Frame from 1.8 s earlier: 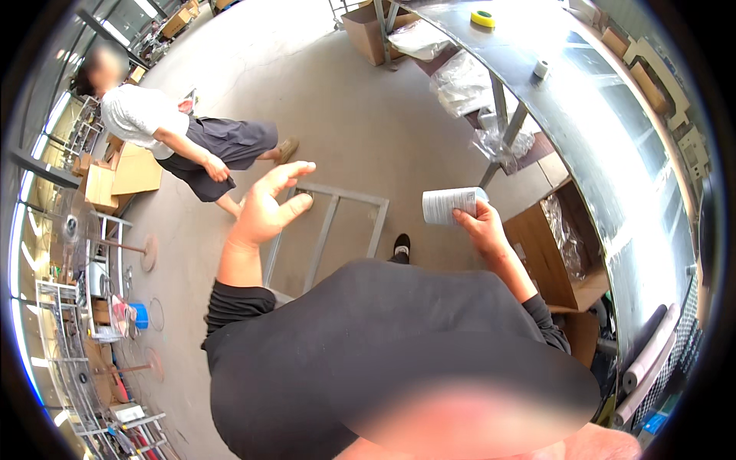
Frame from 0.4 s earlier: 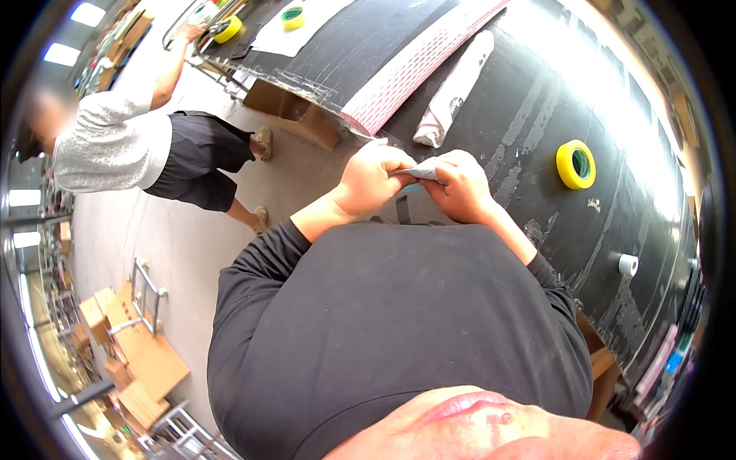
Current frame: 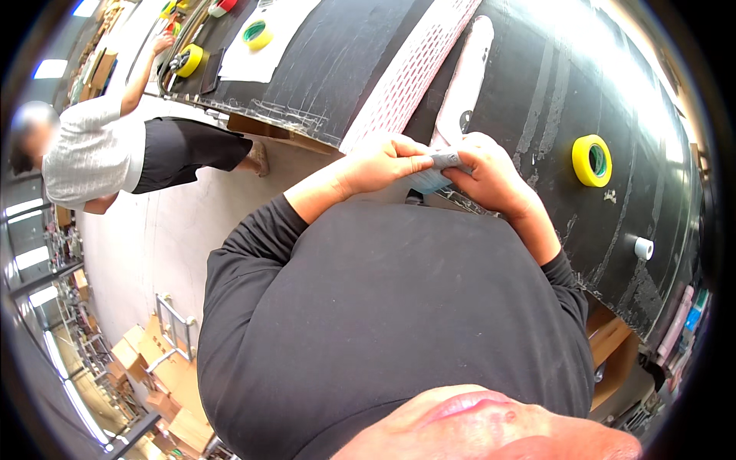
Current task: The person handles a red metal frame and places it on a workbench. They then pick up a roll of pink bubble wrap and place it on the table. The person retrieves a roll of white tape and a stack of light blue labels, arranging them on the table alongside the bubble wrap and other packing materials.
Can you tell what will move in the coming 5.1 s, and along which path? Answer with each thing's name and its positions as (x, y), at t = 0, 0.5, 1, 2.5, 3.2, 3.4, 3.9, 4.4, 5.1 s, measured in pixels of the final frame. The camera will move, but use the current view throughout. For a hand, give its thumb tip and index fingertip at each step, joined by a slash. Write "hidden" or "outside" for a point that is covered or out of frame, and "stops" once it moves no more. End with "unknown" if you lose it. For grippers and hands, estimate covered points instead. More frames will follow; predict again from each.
label sheet with light blue backing: (437, 168) (461, 143) (482, 166) (501, 141) (488, 134) (487, 143) (483, 150) (472, 154) (484, 218)
white shipping label: hidden (412, 49) (418, 46) (419, 61) stops
left hand: (429, 165)/(433, 159) (392, 25)/(402, 36) (413, 63)/(419, 59) (422, 104)/(434, 78) (472, 137)/(478, 135) (468, 138)/(476, 137) (468, 143)/(479, 131) (469, 144)/(472, 138) (458, 64)/(460, 64)
right hand: (449, 173)/(447, 163) (477, 174)/(474, 163) (487, 188)/(488, 175) (499, 161)/(499, 151) (499, 141)/(532, 137) (484, 159)/(503, 136) (507, 147)/(501, 142) (493, 148)/(491, 145) (497, 207)/(494, 202)

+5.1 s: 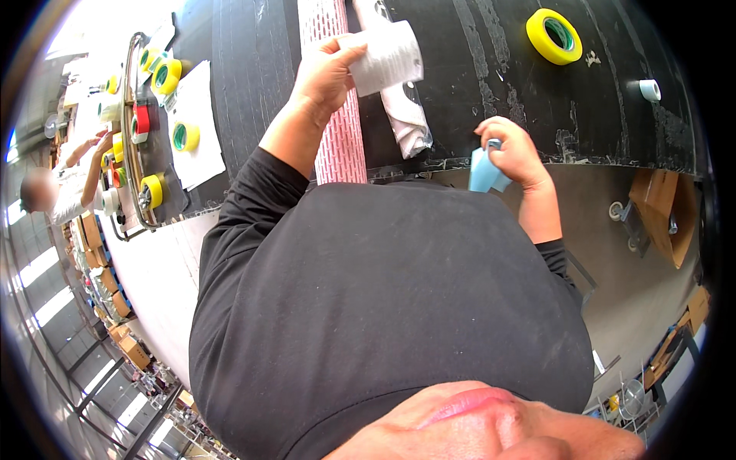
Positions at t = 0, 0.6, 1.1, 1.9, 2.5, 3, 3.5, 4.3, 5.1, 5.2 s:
label sheet with light blue backing: (486, 168) (434, 150) (429, 145) (432, 126) (448, 200) (274, 228) hidden hidden hidden hidden
white shipping label: (385, 59) (396, 75) (389, 78) (398, 78) (390, 75) stops
white plastic-wrapped roll: (403, 109) (403, 109) (383, 59) (387, 55) stops
thin yellow tape roll: (185, 137) (185, 137) (185, 137) (185, 137) (185, 137) (185, 137) (185, 137) (234, 94) (243, 98) (243, 98)
printed paper sheets: (195, 127) (195, 127) (195, 127) (195, 127) (195, 127) (195, 127) (195, 127) (195, 127) (200, 156) (197, 163)
left hand: (359, 43)/(362, 40) (389, 59)/(381, 54) (375, 66)/(361, 51) (390, 88)/(380, 80) (357, 215)/(346, 158) (275, 230)/(281, 225) (245, 213)/(240, 206) (199, 149)/(185, 126) (181, 148)/(167, 136) (188, 140)/(175, 124)
right hand: (493, 148)/(487, 146) (436, 127)/(425, 122) (421, 117)/(414, 113) (419, 95)/(414, 93) (430, 168)/(428, 163) (280, 255)/(260, 232) (219, 166)/(206, 152) (245, 113)/(241, 105) (233, 138)/(234, 133) (228, 140)/(228, 137)

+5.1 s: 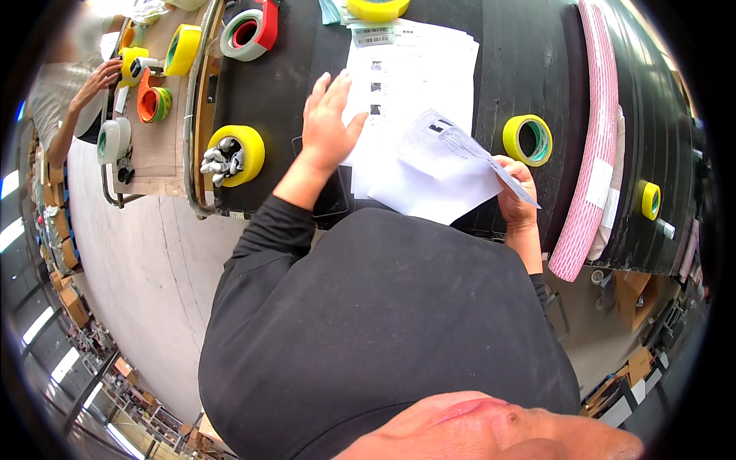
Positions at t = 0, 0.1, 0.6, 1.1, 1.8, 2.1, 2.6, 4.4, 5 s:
printed paper sheets: (449, 167) (438, 173) (429, 147) (431, 150) (445, 174) (470, 163) (509, 158) (423, 137) (414, 153)
left hand: (365, 115)/(354, 80) (369, 106)/(360, 68) (383, 128)/(400, 116) (377, 144)/(376, 102) (343, 98)/(341, 80) (399, 95)/(416, 85) (444, 116)/(449, 116) (403, 170)/(403, 119) (318, 110)/(317, 79)
right hand: (499, 173)/(501, 168) (492, 172)/(493, 167) (467, 148)/(474, 130) (469, 148)/(471, 134) (496, 193)/(497, 185) (512, 195)/(519, 176) (545, 198)/(557, 178) (457, 117)/(495, 96) (428, 198)/(427, 194)

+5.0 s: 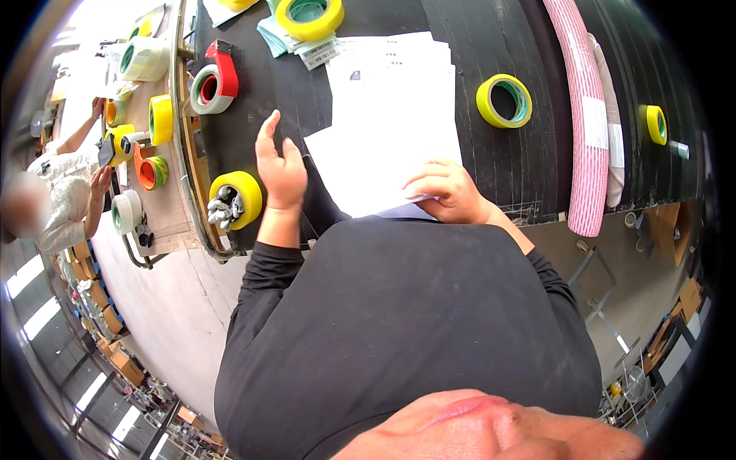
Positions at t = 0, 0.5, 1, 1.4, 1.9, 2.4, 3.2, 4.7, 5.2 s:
thin yellow tape roll: (504, 101) (504, 101) (504, 101) (504, 101) (504, 101) (497, 98) (428, 161) stops
printed paper sheets: (385, 155) (396, 168) (398, 148) (404, 143) (401, 145) (398, 139) (394, 127) stops
thick yellow tape roll: (309, 15) (309, 15) (309, 15) (309, 15) (309, 15) (309, 15) (309, 15) outside outside
left hand: (292, 141)/(279, 114) (314, 132)/(313, 112) (342, 157)/(322, 129) (372, 164)/(359, 125) (382, 166)/(374, 130) (394, 181)/(403, 148) (305, 160)/(302, 134) (317, 34)/(294, 12) (322, 30)/(314, 24)
right hand: (417, 193)/(413, 189) (425, 177)/(425, 169) (439, 149)/(455, 134) (436, 127)/(456, 94) (432, 144)/(447, 111) (486, 120)/(491, 105) (485, 165)/(466, 141) (351, 8)/outside (357, 4)/outside

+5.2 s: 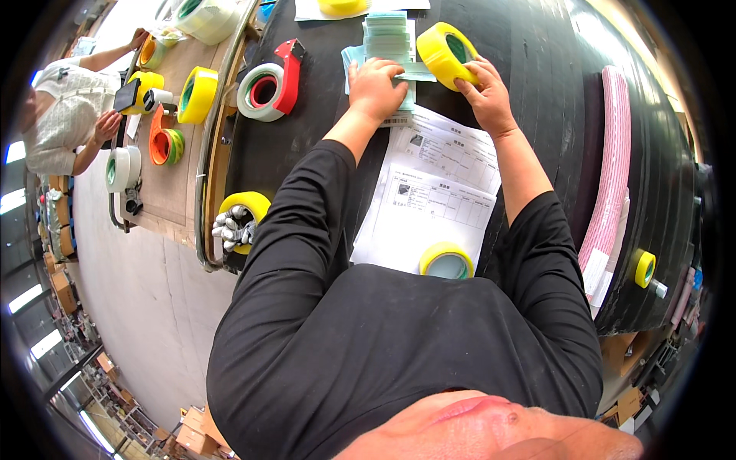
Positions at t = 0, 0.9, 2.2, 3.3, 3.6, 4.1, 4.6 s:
thick yellow tape roll: (449, 55) (478, 63) (478, 63) (478, 63) (478, 63) (472, 67) (488, 52)
small light blue label: (416, 71) (414, 74) (412, 187) (414, 239) (405, 246) stops
left hand: (406, 84)/(401, 72) (405, 92)/(397, 88) (405, 196)/(400, 176) (406, 229)/(417, 206) (382, 150)/(383, 130) (374, 78)/(371, 45) (377, 79)/(381, 58)
right hand: (455, 82)/(461, 68) (434, 82)/(431, 80) (429, 197)/(428, 183) (459, 247)/(456, 234) (468, 168)/(475, 146) (456, 90)/(463, 75) (409, 64)/(411, 44)

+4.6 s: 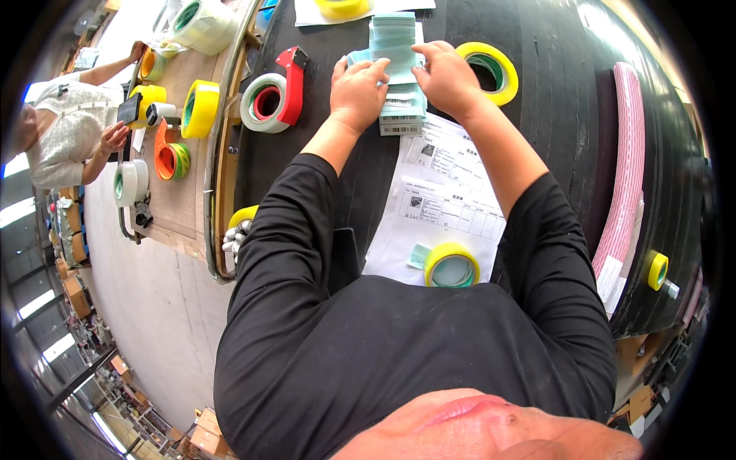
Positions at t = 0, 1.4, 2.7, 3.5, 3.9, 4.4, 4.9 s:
bunch of light blue label strips: (396, 60) (419, 109) (458, 91) (430, 73) (469, 86) (473, 88) (435, 65)
left hand: (383, 85)/(387, 63) (391, 86)/(383, 71) (362, 44)/(355, 28) (408, 24)/(409, 23) (368, 43)/(371, 14) (372, 35)/(379, 20) (403, 14)/(405, 16)
right hand: (416, 69)/(417, 48) (437, 116)/(430, 92) (461, 83)/(458, 77) (447, 68)/(442, 57) (472, 83)/(468, 67) (482, 83)/(481, 67) (457, 56)/(448, 43)

